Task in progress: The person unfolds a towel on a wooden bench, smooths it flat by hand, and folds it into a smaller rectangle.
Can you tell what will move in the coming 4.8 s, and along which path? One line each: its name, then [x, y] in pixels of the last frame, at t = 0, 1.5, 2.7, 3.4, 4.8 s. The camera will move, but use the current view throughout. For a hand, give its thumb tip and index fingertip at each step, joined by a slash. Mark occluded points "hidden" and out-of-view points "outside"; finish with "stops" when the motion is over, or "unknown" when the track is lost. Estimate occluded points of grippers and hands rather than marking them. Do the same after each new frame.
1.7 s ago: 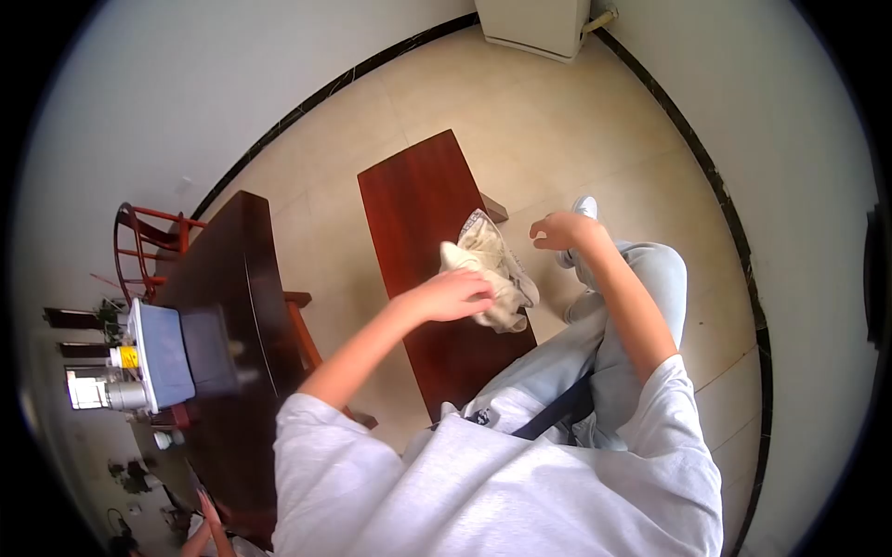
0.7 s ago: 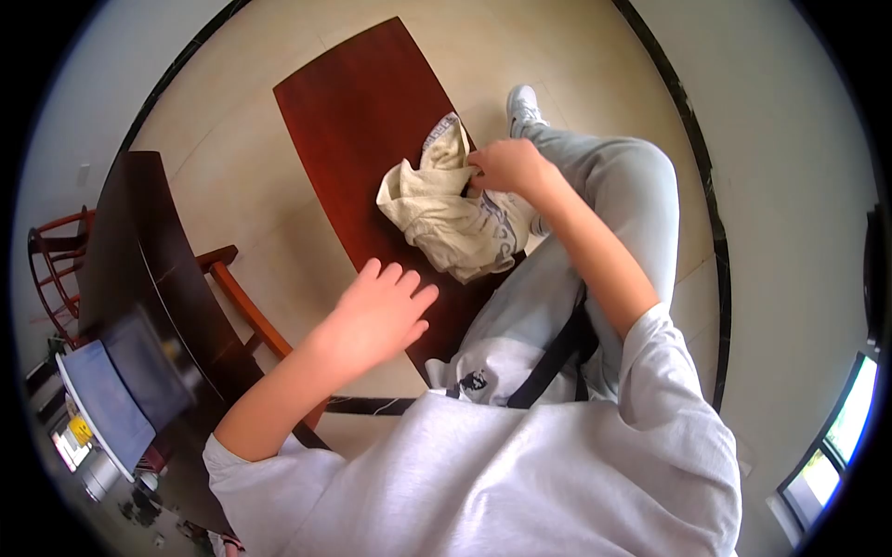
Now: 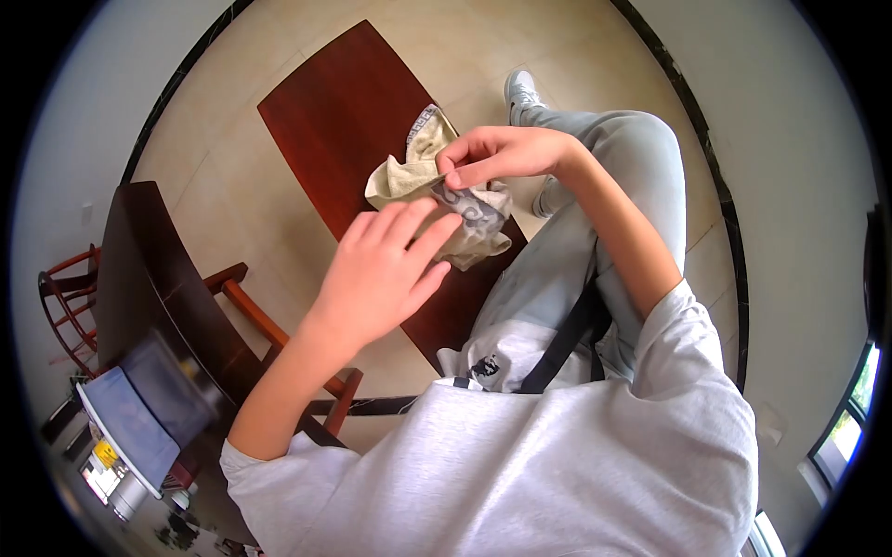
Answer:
cream towel with gray patterned border: [449, 202] [455, 224] [443, 225] [426, 225] [422, 217]
left hand: [438, 270]/[452, 221] [425, 228]/[422, 226] [410, 218]/[411, 217] [402, 204]/[396, 187] [361, 175]/[365, 170]
right hand: [450, 185]/[458, 193] [433, 214]/[429, 217] [421, 185]/[401, 180] [438, 230]/[407, 210] [428, 216]/[416, 199]

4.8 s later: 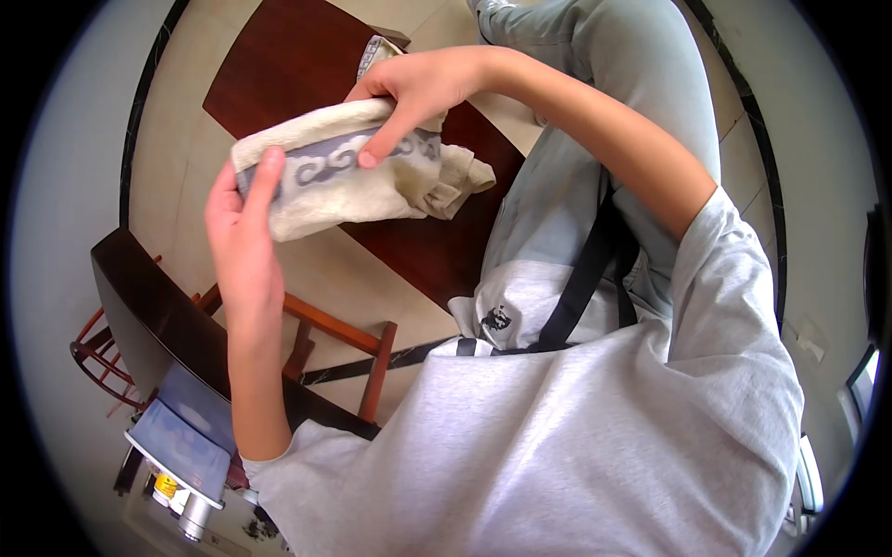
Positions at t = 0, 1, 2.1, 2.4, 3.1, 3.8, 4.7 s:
cream towel with gray patterned border: [362, 170] [358, 140] [361, 132] [366, 80] [351, 79] [341, 81] [328, 79]
left hand: [271, 151]/[282, 139] [231, 158]/[203, 139] [196, 218]/[190, 204] [195, 179]/[197, 162] [197, 163]/[179, 142] [181, 159]/[177, 148] [179, 154]/[176, 146]
right hand: [372, 166]/[363, 146] [400, 55]/[397, 20] [359, 56]/[362, 66] outside outside outside outside

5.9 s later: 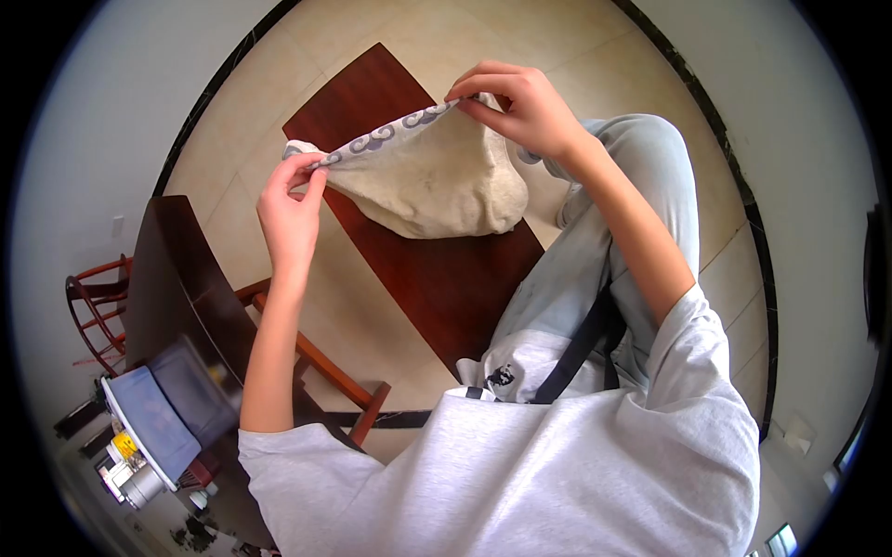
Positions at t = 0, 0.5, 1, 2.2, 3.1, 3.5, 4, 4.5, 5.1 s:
cream towel with gray patterned border: [425, 174] [434, 182] [443, 190] [452, 204] [442, 213] [449, 201] [447, 211] [437, 222] [443, 208]
left hand: [319, 170]/[320, 151] [350, 168]/[337, 174] [381, 188]/[371, 166] [428, 234]/[426, 223] [403, 208]/[397, 193] [435, 239]/[404, 189] [395, 212]/[399, 193] [409, 216]/[407, 206] [397, 215]/[389, 203]
right hand: [466, 106]/[453, 103] [452, 135]/[432, 119] [453, 148]/[440, 143] [444, 161]/[427, 154] [429, 198]/[414, 177] [431, 204]/[425, 184] [440, 201]/[435, 181] [447, 205]/[426, 199] [453, 174]/[438, 167]

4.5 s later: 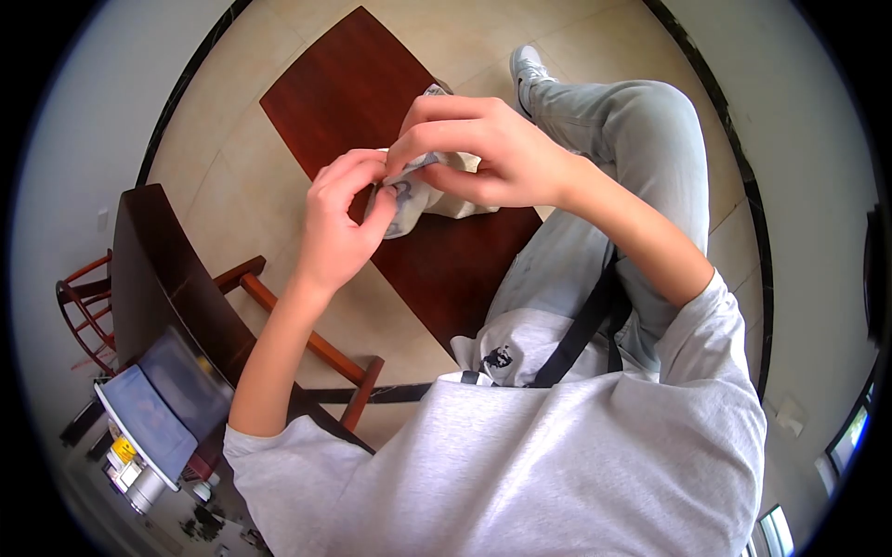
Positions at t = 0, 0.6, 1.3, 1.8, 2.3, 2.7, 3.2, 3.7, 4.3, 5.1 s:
cream towel with gray patterned border: [425, 195] [432, 178] [429, 204] [438, 172] [429, 164] [424, 190] [435, 189] [437, 186] [441, 159] [454, 189]
left hand: [393, 189]/[391, 177] [380, 187]/[372, 175] [392, 186]/[384, 168] [377, 182]/[371, 158] [342, 150]/[344, 134] [368, 163]/[370, 143] [382, 169]/[391, 141] [378, 172]/[383, 142] [354, 173]/[355, 134] [393, 197]/[388, 172]
right hand: [436, 176]/[411, 170] [443, 139]/[425, 132] [415, 188]/[411, 163] [439, 132]/[443, 118] [422, 135]/[407, 120] [414, 184]/[415, 176] [409, 167]/[415, 153] [417, 167]/[420, 147] [455, 117]/[453, 99] [433, 175]/[416, 159]

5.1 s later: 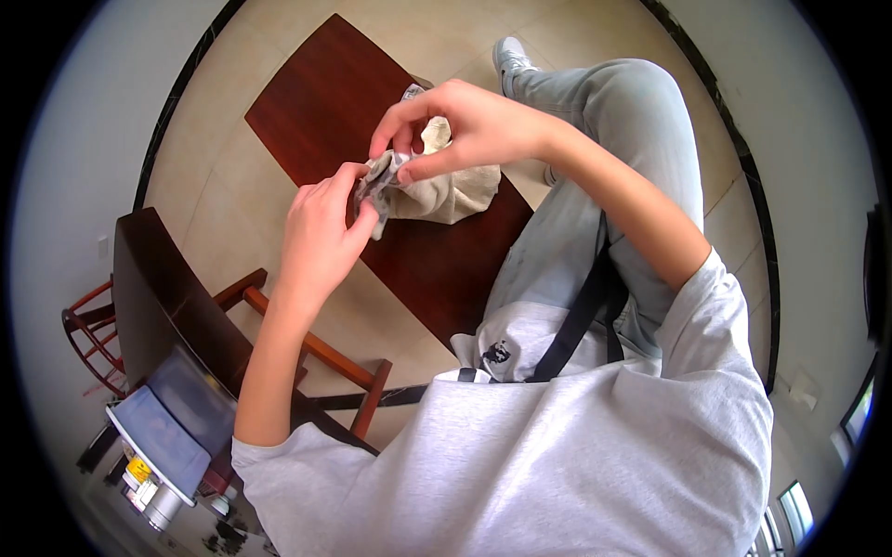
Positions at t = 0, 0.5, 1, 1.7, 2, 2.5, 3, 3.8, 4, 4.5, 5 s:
cream towel with gray patterned border: [432, 188] [427, 159] [122, 144] [386, 157] [441, 218] [436, 194] [441, 183] [410, 160] [409, 162] [420, 193] [417, 185]
left hand: [374, 202]/[367, 177] [390, 200]/[377, 162] [409, 278]/[411, 243] [456, 376]/[456, 377] [402, 211]/[404, 226] [305, 155]/[313, 166] [324, 158]/[330, 154] [319, 156]/[326, 161] [328, 161]/[332, 165] [349, 171]/[348, 176] [300, 183]/[290, 181]
right hand: [408, 176]/[390, 161] [422, 83]/[421, 68] unknown

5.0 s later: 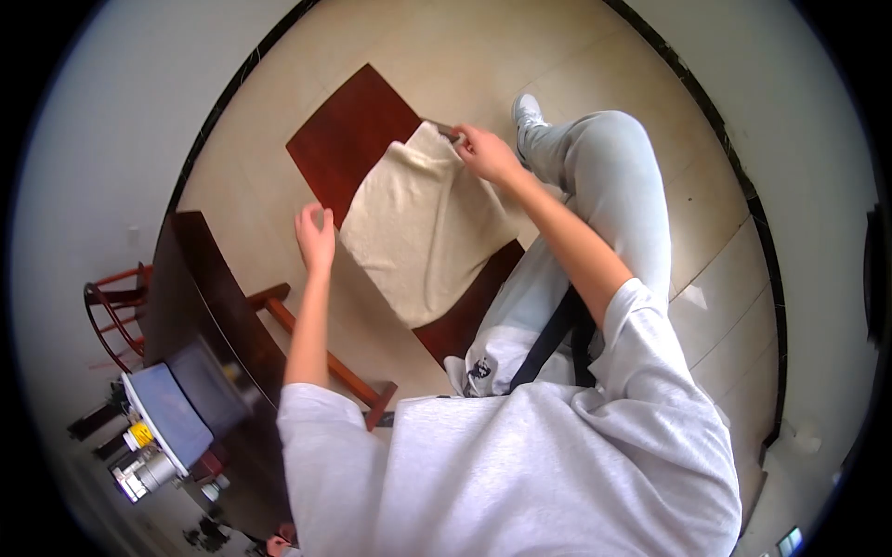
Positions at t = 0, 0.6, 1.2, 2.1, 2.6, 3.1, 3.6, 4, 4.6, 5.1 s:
cream towel with gray patterned border: [425, 223] [423, 222] [411, 213] [412, 207] [409, 213] [401, 218] [414, 223] [414, 224] [423, 224] [423, 224]
left hand: [328, 211]/[320, 208] [345, 233]/[349, 236] [335, 210]/[309, 206] [403, 295]/[397, 291] [398, 312]/[389, 304] [385, 319]/[378, 315] [396, 332]/[391, 328] [373, 308]/[366, 303] [369, 232]/[343, 218] [361, 216]/[331, 208]
right hand: [451, 151]/[448, 140] [463, 137]/[467, 136] [455, 157]/[475, 136] [446, 273]/[444, 264] [464, 249]/[454, 244] [481, 235]/[472, 229] [496, 256]/[492, 254] [500, 250]/[498, 248] [492, 255]/[459, 208] [423, 163]/[422, 134]

